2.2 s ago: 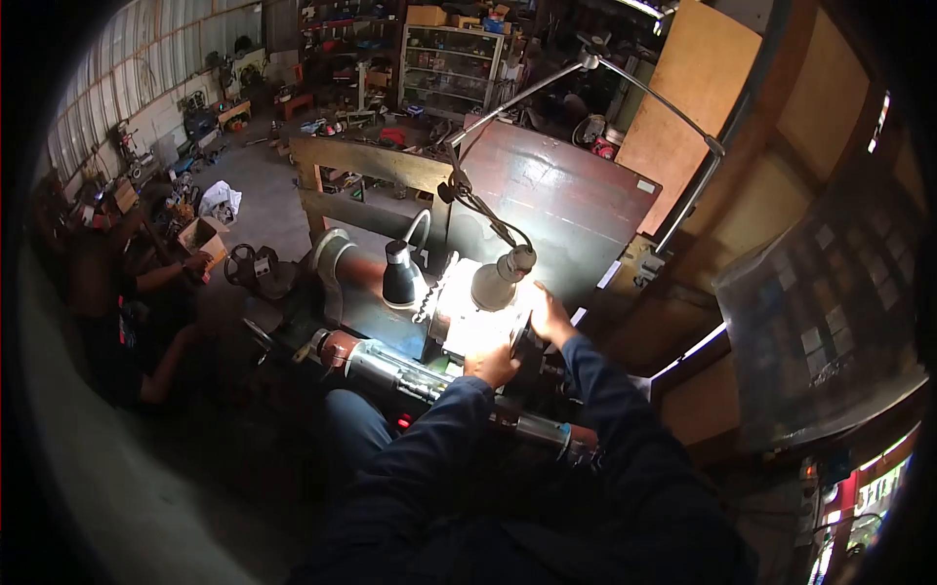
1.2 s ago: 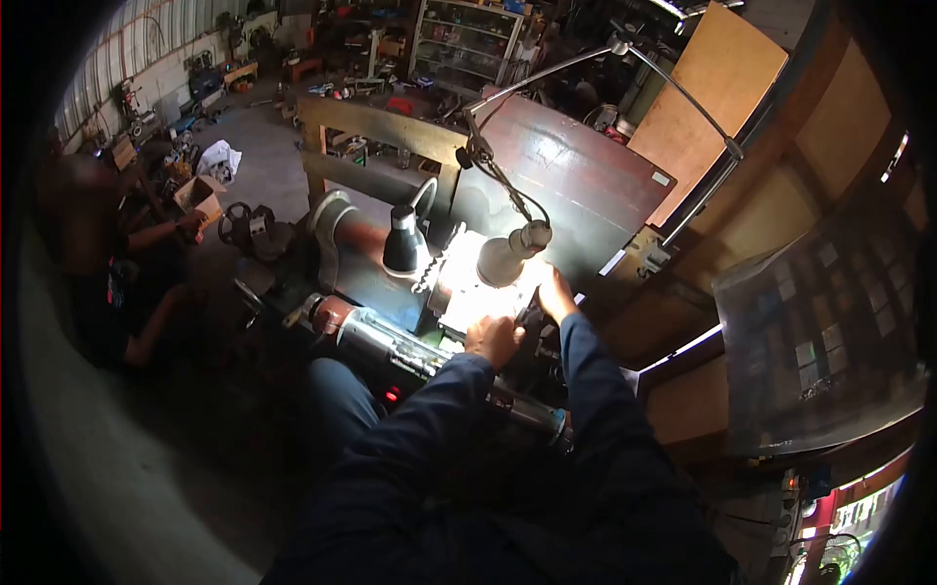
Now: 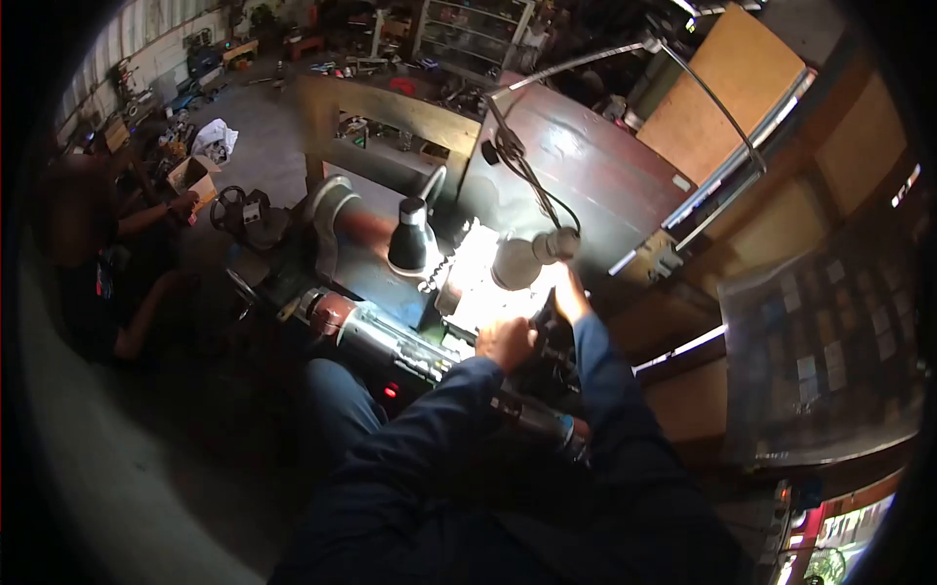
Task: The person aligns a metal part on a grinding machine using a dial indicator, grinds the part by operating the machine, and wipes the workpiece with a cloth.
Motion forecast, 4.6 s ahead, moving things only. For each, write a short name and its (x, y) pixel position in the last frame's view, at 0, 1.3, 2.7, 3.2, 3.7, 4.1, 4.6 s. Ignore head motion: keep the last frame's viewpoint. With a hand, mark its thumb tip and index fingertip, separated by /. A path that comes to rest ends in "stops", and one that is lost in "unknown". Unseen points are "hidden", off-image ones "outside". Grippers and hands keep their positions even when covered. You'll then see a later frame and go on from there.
small white cloth: (552, 276) hidden hidden (545, 272) (539, 262) (541, 266) hidden
left hand: (533, 333)/(520, 331) (526, 337)/(515, 334) (538, 339)/(535, 318) (532, 336)/(517, 332) (519, 338)/(511, 328) (525, 337)/(510, 336) (525, 337)/(515, 330)

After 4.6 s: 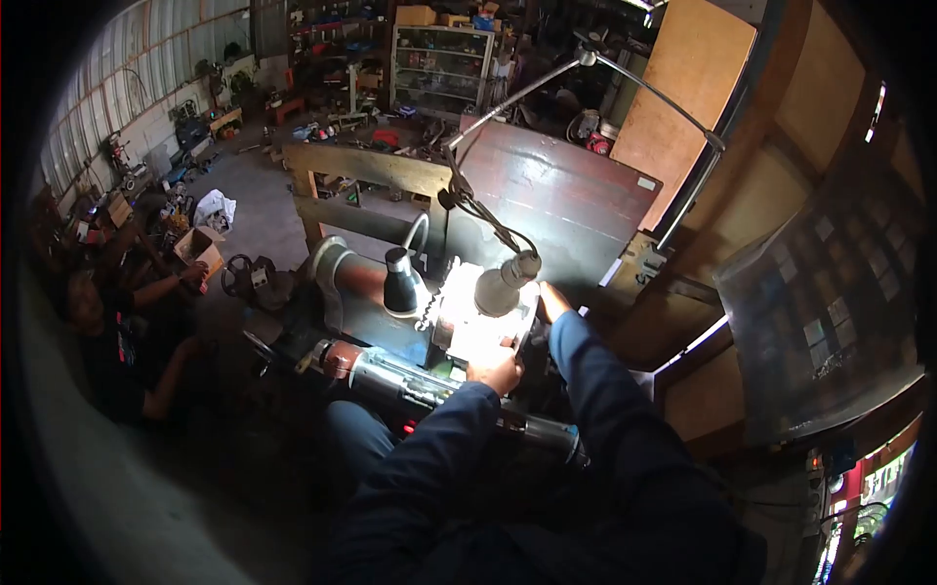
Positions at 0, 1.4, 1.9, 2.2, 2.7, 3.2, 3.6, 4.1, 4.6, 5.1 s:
small white cloth: hidden (537, 302) (543, 301) (539, 306) (534, 298) (564, 317) (593, 335) (636, 363) (659, 461) (609, 539)
left hand: (521, 358)/(512, 353) (521, 357)/(513, 349) (525, 354)/(514, 350) (518, 356)/(511, 343) (519, 363)/(512, 355) (516, 359)/(507, 353) (517, 362)/(509, 356) (520, 355)/(497, 343) (641, 536)/(656, 483) (649, 501)/(656, 519)
right hand: (539, 285)/(529, 291) (533, 300)/(530, 292) (538, 303)/(534, 301) (535, 304)/(531, 295) (538, 297)/(532, 295) (536, 286)/(528, 289) (538, 288)/(534, 288) (637, 368)/(641, 354) (633, 487)/(627, 470) (628, 494)/(624, 502)

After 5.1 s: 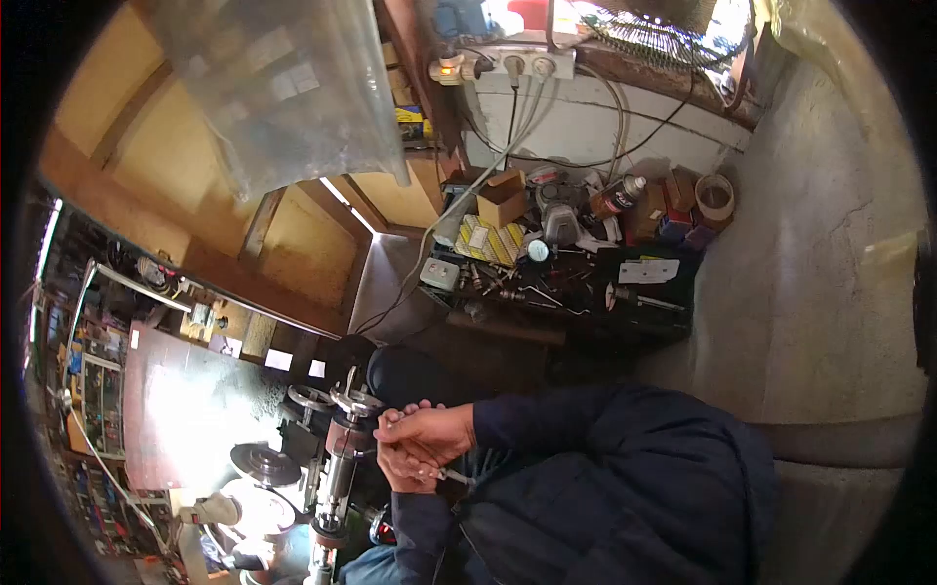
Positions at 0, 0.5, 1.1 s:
small white cloth: (425, 461) (464, 396) (559, 205)
left hand: (371, 424)/(405, 406) (383, 398)/(432, 372) (377, 477)/(385, 447)
right hand: (385, 417)/(385, 434) (445, 371)/(429, 356) (544, 214)/(577, 194)

